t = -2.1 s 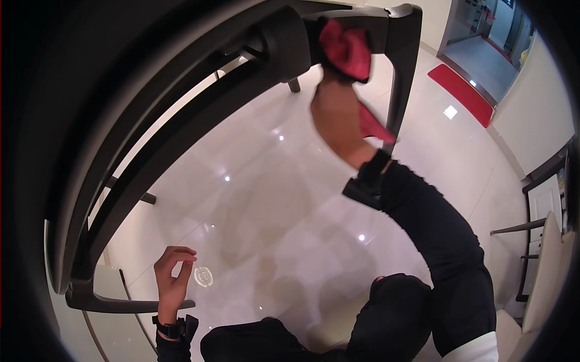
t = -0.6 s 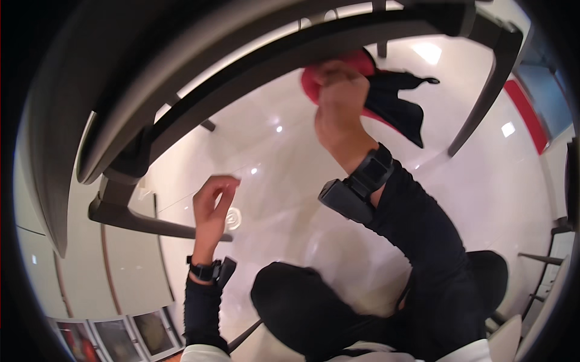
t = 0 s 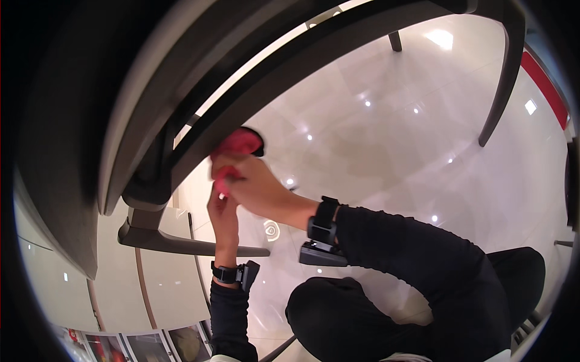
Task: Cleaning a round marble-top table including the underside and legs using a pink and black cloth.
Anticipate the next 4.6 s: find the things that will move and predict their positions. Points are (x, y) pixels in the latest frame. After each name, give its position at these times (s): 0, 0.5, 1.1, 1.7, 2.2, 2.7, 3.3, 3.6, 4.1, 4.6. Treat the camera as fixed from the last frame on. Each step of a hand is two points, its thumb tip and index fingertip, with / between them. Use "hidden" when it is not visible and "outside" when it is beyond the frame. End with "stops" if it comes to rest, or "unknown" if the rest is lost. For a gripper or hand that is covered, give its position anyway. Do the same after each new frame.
pink and black cloth: (236, 149) (277, 59) (226, 76) (282, 96) (247, 53) (316, 65) (374, 52) (325, 83) (176, 135) (294, 32)
left hand: (238, 191)/(231, 174) (252, 214)/(256, 203) (242, 214)/(247, 208) (247, 208)/(252, 201) (243, 214)/(248, 210) (247, 207)/(253, 204) (253, 201)/(258, 198) (254, 199)/(260, 197) (241, 208)/(243, 205) (250, 207)/(254, 204)
right hand: (235, 174)/(224, 173) (275, 103)/(262, 98) (241, 105)/(236, 100) (212, 128)/(210, 122) (268, 76)/(264, 69) (265, 73)/(262, 69) (313, 47)/(307, 39) (267, 81)/(263, 73) (191, 143)/(187, 134) (322, 64)/(316, 58)

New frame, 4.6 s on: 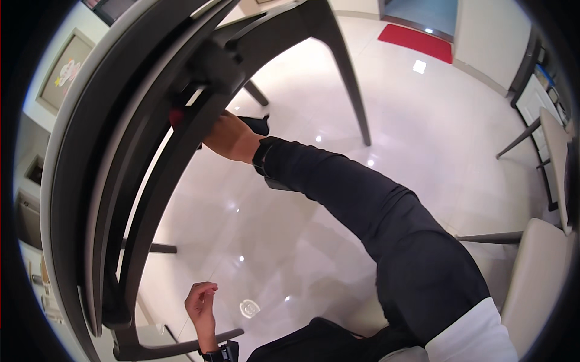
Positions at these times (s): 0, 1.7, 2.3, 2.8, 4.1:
pink and black cloth: (179, 116) (309, 26) (345, 106) (363, 138) (397, 66)
left hand: (211, 290)/(213, 286) (291, 176)/(299, 171) (333, 191)/(338, 187) (361, 189)/(364, 182) (398, 131)/(406, 128)
right hand: (210, 135)/(204, 132) outside (349, 76)/(342, 76) (363, 123)/(362, 120) (366, 21)/(354, 18)

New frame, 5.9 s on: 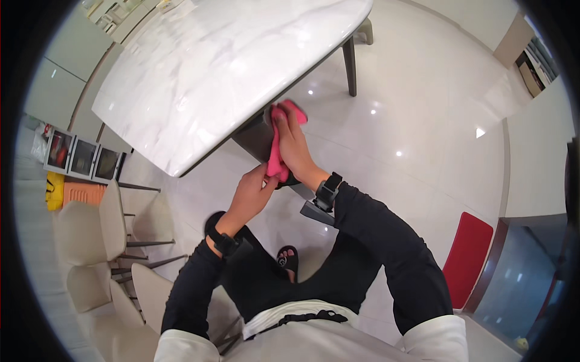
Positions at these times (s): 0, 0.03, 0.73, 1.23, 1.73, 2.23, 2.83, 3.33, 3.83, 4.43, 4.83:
pink and black cloth: (278, 143) (277, 141) (281, 148) (284, 132) (287, 118) (283, 88) (305, 72) (322, 61) (240, 87) (259, 167) (289, 188)
left hand: (279, 177)/(276, 172) (277, 176)/(275, 172) (279, 160)/(266, 133) (280, 166)/(270, 146) (277, 164)/(266, 144) (231, 191)/(231, 179) (193, 280)/(191, 275) (202, 232)/(202, 228) (230, 201)/(232, 199) (257, 189)/(259, 179) (269, 208)/(270, 200)
right hand: (282, 114)/(277, 108) (280, 109)/(276, 101) (291, 116)/(293, 102) (257, 124)/(248, 117) (259, 92)/(250, 80) (254, 61)/(250, 50) (280, 28)/(273, 23) (263, 30)/(257, 26) (240, 109)/(232, 100) (258, 183)/(259, 182) (299, 196)/(291, 196)

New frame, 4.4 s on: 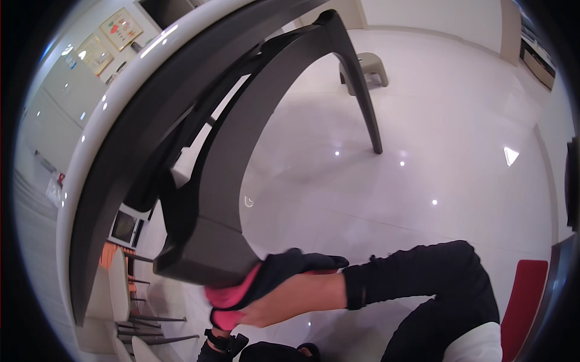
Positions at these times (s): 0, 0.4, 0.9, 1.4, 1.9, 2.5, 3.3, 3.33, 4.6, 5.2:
pink and black cloth: (249, 285) (303, 289) (327, 281) (191, 256) (233, 248) (330, 276) (208, 251) (198, 239) (269, 261) (205, 249)
left hand: (255, 304)/(257, 291) (276, 319)/(278, 308) (259, 312)/(263, 306) (212, 296)/(219, 293) (205, 295)/(212, 289) (220, 301)/(224, 300) (225, 282)/(214, 261) (228, 282)/(215, 260) (235, 303)/(223, 283) (219, 312)/(214, 296)
right hand: (248, 309)/(250, 307) (317, 299)/(307, 300) (336, 287)/(326, 287) (224, 267)/(203, 266) (255, 274)/(248, 272) (331, 282)/(332, 278) (249, 273)/(224, 255) (237, 271)/(211, 246) (290, 282)/(263, 263) (164, 240)/(143, 209)

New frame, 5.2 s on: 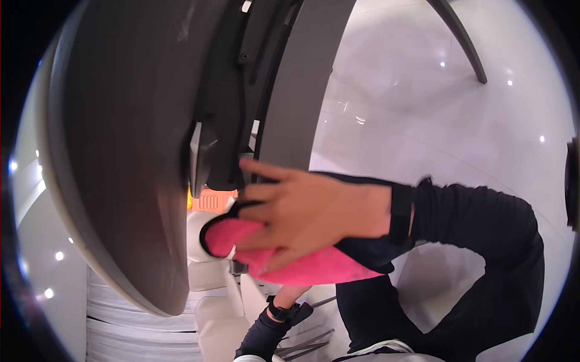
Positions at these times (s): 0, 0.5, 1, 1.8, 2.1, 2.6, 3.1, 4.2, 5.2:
pink and black cloth: (295, 258) (366, 23) outside (373, 239) (262, 119) (231, 149) (353, 34) outside (358, 51)
left hand: (317, 265)/(314, 253) (336, 270)/(331, 251) (329, 268)/(323, 246) (348, 267)/(336, 241) (342, 295)/(346, 281) unknown
right hand: (264, 258)/(246, 234) outside (321, 14)/outside (370, 244)/(361, 224) (260, 310)/(254, 205) (236, 243)/(225, 200) (349, 48)/(348, 41) outside (349, 64)/(354, 80)

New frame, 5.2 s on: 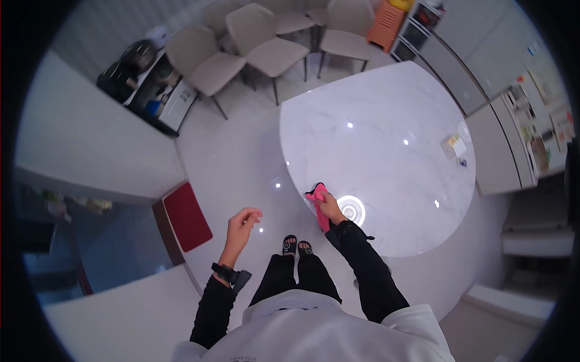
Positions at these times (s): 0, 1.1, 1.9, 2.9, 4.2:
pink and black cloth: (320, 204) (172, 196) (112, 247) (82, 304) (77, 322)
left hand: (256, 214)/(260, 213) (176, 221)/(177, 216) (121, 261)/(125, 262) (85, 314)/(86, 313) (80, 327)/(81, 327)
right hand: (317, 198)/(316, 195) (171, 191)/(164, 193) (101, 241)/(100, 245) (77, 297)/(77, 300) (75, 319)/(75, 320)

